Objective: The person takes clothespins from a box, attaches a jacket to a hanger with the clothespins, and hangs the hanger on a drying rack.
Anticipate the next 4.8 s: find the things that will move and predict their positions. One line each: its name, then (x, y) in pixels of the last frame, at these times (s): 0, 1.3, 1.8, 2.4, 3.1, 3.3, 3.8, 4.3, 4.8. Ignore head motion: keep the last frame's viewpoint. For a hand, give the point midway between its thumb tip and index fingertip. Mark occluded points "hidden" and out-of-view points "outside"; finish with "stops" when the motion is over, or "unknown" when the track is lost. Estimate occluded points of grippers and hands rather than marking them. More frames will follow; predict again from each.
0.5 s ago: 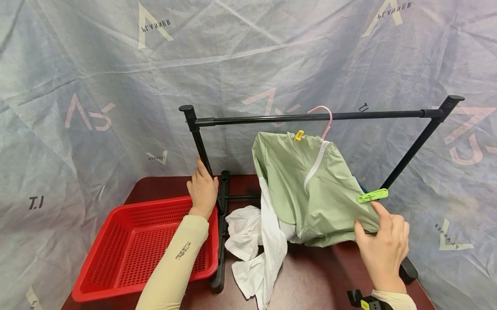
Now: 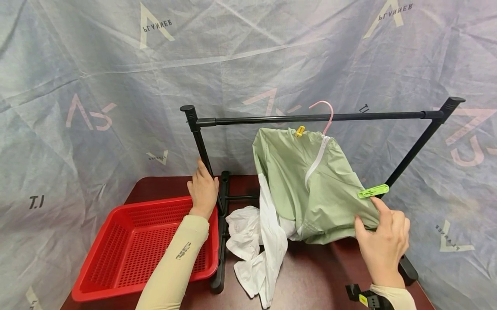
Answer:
right hand: (368, 208) (360, 199) (359, 199) (357, 200) (355, 202) (355, 203) (355, 207) stops

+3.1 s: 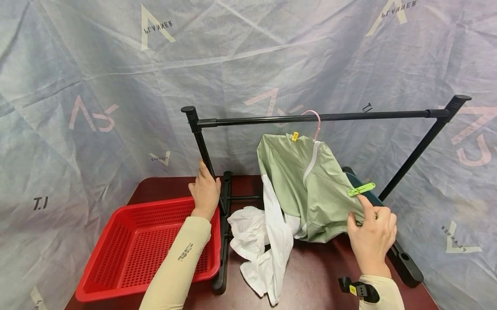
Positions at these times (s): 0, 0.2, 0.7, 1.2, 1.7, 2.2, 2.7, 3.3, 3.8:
right hand: (358, 203) (358, 204) (357, 208) (357, 209) (356, 210) (357, 212) (361, 214) (360, 216) unknown

